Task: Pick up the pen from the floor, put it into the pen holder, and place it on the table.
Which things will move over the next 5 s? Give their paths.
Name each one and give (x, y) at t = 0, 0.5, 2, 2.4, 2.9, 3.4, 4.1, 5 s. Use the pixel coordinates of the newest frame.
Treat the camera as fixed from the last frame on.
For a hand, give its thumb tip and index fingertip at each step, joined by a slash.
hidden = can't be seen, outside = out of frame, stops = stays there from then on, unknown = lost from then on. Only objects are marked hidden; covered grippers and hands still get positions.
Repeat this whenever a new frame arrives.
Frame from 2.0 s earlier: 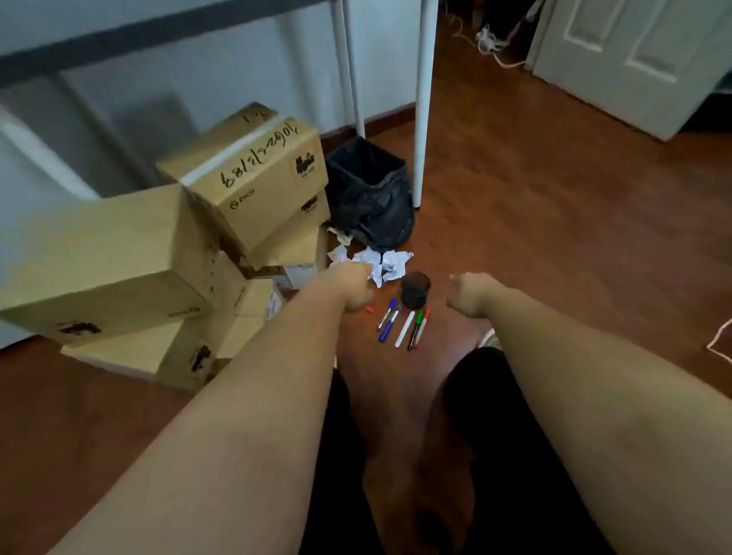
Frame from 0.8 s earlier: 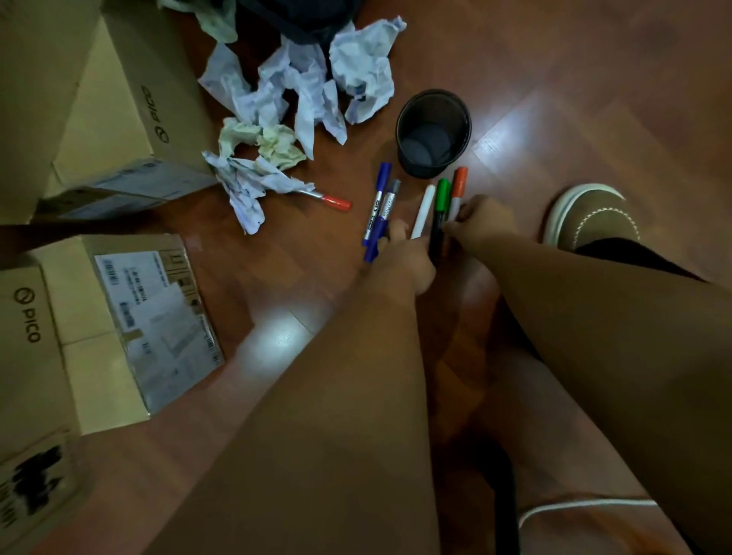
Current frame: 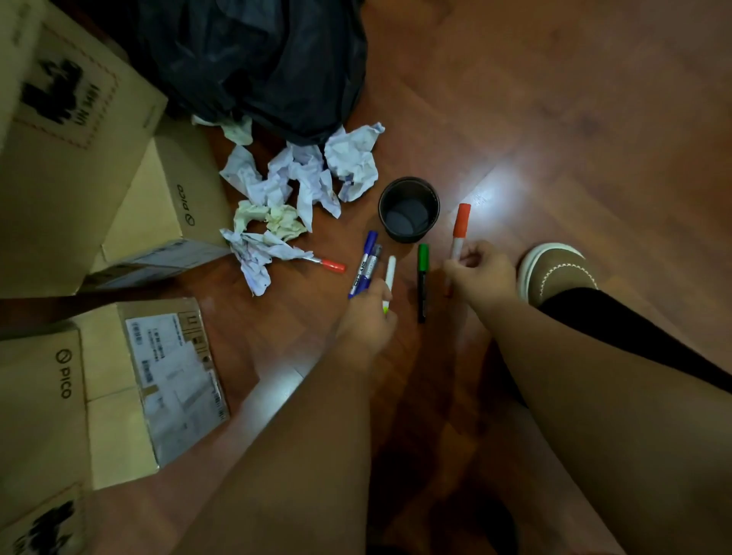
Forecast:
orange-capped marker: (457, 243) (440, 192) (412, 185) (412, 185) (412, 185) (412, 185) (412, 185) (412, 173)
white highlighter with lime tip: (389, 283) (376, 218) (401, 191) (401, 191) (401, 191) (401, 191) (401, 191) (393, 159)
green-capped black marker: (422, 281) (422, 281) (458, 202) (430, 185) (425, 201) (425, 201) (425, 201) (433, 200)
blue marker with gray end: (369, 268) (369, 268) (356, 189) (387, 190) (387, 190) (387, 190) (387, 190) (378, 199)
thin blue-capped pen: (363, 263) (363, 263) (363, 263) (363, 263) (363, 263) (374, 265) (459, 209) (398, 196)
thin red-capped pen: (323, 262) hidden hidden hidden (322, 261) (341, 236) (377, 190) (419, 202)
black mesh pen holder: (408, 209) (408, 209) (408, 209) (408, 209) (408, 209) (408, 209) (408, 209) (401, 234)
left hand: (387, 311)/(386, 297) (362, 211)/(366, 216) (367, 187)/(339, 157) (369, 196)/(348, 169) (322, 279)/(335, 268) (322, 311)/(331, 298) (383, 195)/(384, 171) (362, 226)/(378, 193)
right hand: (449, 264)/(456, 260) (428, 206)/(439, 201) (442, 220)/(443, 201) (423, 189)/(431, 175) (369, 269)/(363, 263) (360, 287)/(366, 270) (436, 208)/(436, 222) (487, 150)/(430, 190)

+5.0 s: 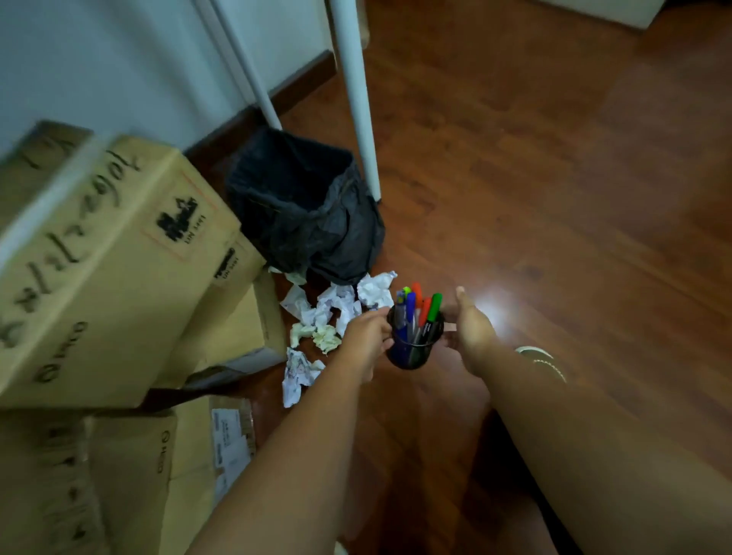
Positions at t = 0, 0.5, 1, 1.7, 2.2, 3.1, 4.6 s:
orange-capped marker: (417, 302) (83, 277) hidden hidden hidden hidden outside
white highlighter with lime tip: (406, 294) (40, 273) hidden hidden hidden hidden hidden
green-capped black marker: (431, 317) (197, 341) hidden hidden hidden hidden outside
blue marker with gray end: (399, 317) (48, 385) hidden hidden hidden hidden outside
thin blue-capped pen: (411, 315) (104, 359) hidden hidden hidden hidden outside
thin red-capped pen: (423, 318) (164, 363) hidden hidden hidden hidden outside
black mesh pen holder: (413, 339) (202, 475) hidden hidden hidden hidden outside
left hand: (390, 333)/(398, 313) (156, 519)/(90, 367) unknown
right hand: (457, 290)/(429, 311) (309, 467)/(186, 367) unknown

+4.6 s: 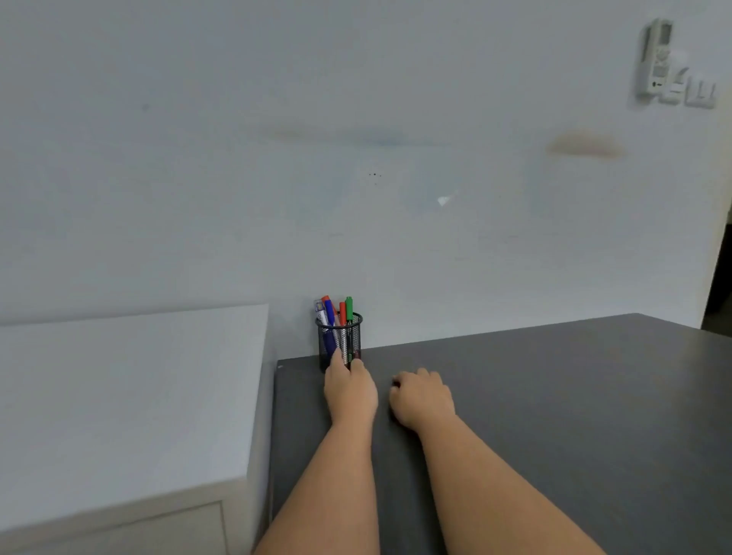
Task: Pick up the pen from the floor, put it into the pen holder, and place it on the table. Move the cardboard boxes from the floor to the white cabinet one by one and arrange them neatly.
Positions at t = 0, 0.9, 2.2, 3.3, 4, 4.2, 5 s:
green-capped black marker: (349, 318) (392, 352) (392, 352) (392, 352) hidden hidden hidden
left hand: (351, 362)/(342, 348) outside unknown
right hand: (397, 383)/(396, 372) outside unknown

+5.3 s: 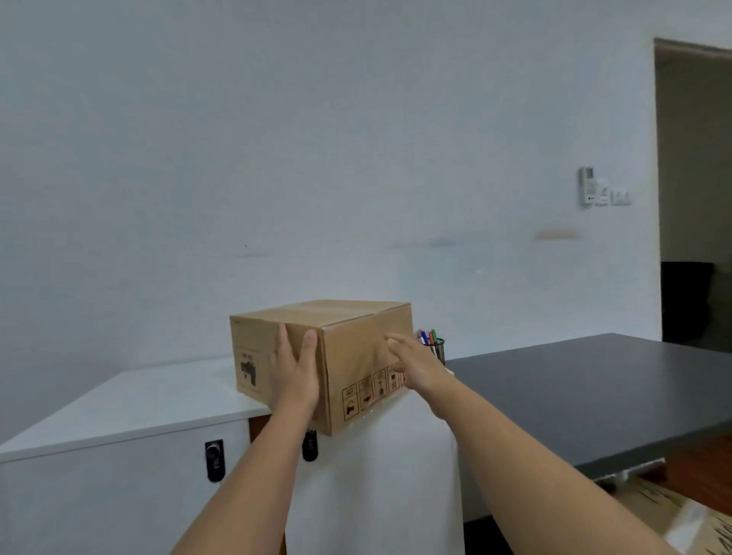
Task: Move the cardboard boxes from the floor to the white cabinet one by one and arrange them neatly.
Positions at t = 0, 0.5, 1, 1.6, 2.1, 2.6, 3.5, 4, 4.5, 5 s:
plain PICO cardboard box: (323, 360) (297, 356) (141, 362) (128, 355) (126, 362) stops
PICO cardboard box with shipping label: outside outside outside outside outside outside outside outside (677, 490) (286, 393)
left hand: (310, 327)/(278, 320) (284, 342)/(250, 314) (93, 351)/(79, 336) (89, 390)/(58, 363) (350, 355)/(349, 336) outside outside outside (532, 452)/(492, 401) (251, 382)/(218, 355)
right hand: (391, 339)/(385, 333) (369, 355)/(386, 345) (217, 378)/(226, 358) (204, 378)/(219, 368) (429, 372)/(452, 350) outside outside outside outside (369, 386)/(385, 336)

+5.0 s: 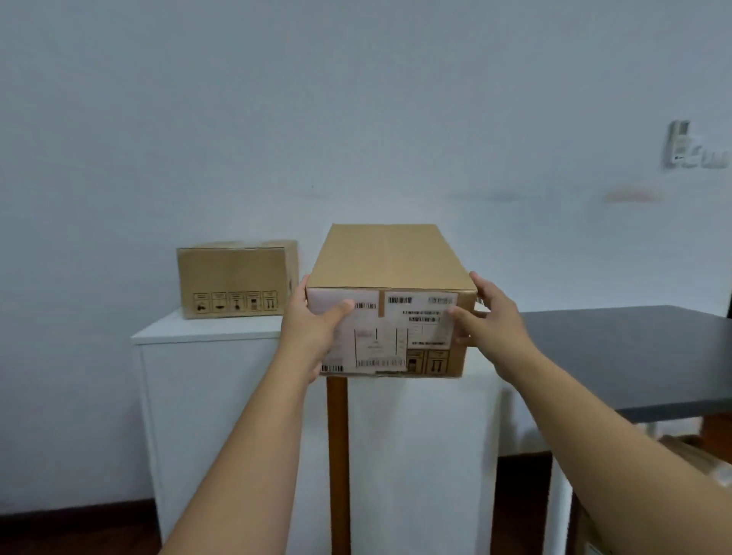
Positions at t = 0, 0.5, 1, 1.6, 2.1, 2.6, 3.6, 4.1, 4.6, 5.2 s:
PICO cardboard box with shipping label: (389, 303) (350, 284) (334, 276) (328, 277) stops
PICO cardboard box with overlapping shipping labels: outside outside outside outside outside outside outside outside outside (680, 345)
left hand: (356, 293)/(320, 273) (334, 304)/(301, 265) (310, 305)/(289, 276) (405, 281)/(397, 250) (644, 400)/(656, 374) outside outside outside (717, 553)/(667, 521) (581, 327)/(537, 297)
right hand: (450, 309)/(466, 269) (381, 297)/(394, 255) (361, 296)/(368, 254) (447, 298)/(454, 275) outside outside outside outside outside outside

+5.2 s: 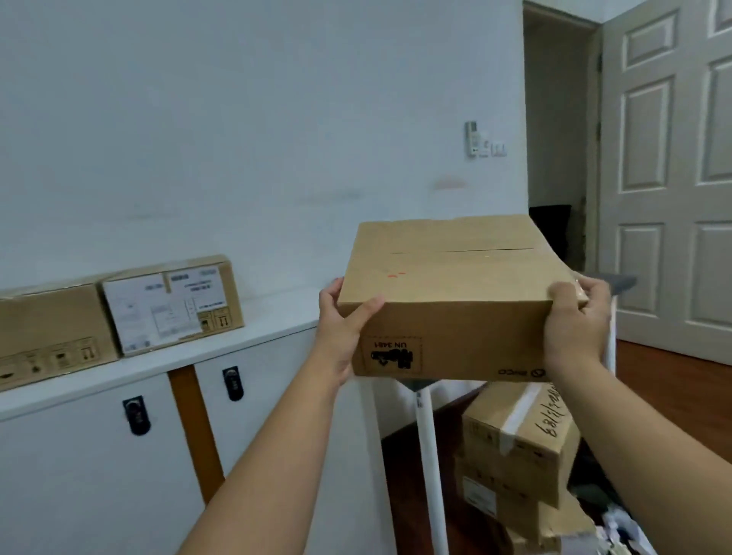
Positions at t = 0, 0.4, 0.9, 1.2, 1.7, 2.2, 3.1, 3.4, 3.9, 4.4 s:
PICO cardboard box with overlapping shipping labels: (452, 300) (340, 295) (305, 280) (304, 280) (276, 274) (270, 270) hidden hidden hidden hidden
cardboard box with white tape and handwriting: (524, 433) (524, 433) (524, 433) (524, 433) (524, 433) (524, 433) (524, 433) (524, 433) (517, 423) (589, 428)
left hand: (383, 302)/(352, 283) (286, 305)/(257, 277) (288, 278)/(265, 270) (286, 300)/(254, 268) (238, 310)/(214, 289) (234, 305)/(231, 308) (536, 370)/(538, 363) (510, 409)/(497, 397) (496, 417)/(461, 408) (559, 417)/(526, 398)
right hand: (563, 284)/(567, 277) (413, 267)/(420, 264) (362, 260)/(368, 247) (353, 285)/(361, 274) (314, 289)/(324, 265) (310, 296)/(317, 274) (594, 371)/(604, 370) (581, 432)/(592, 434) (549, 434)/(548, 439) (622, 439)/(643, 450)

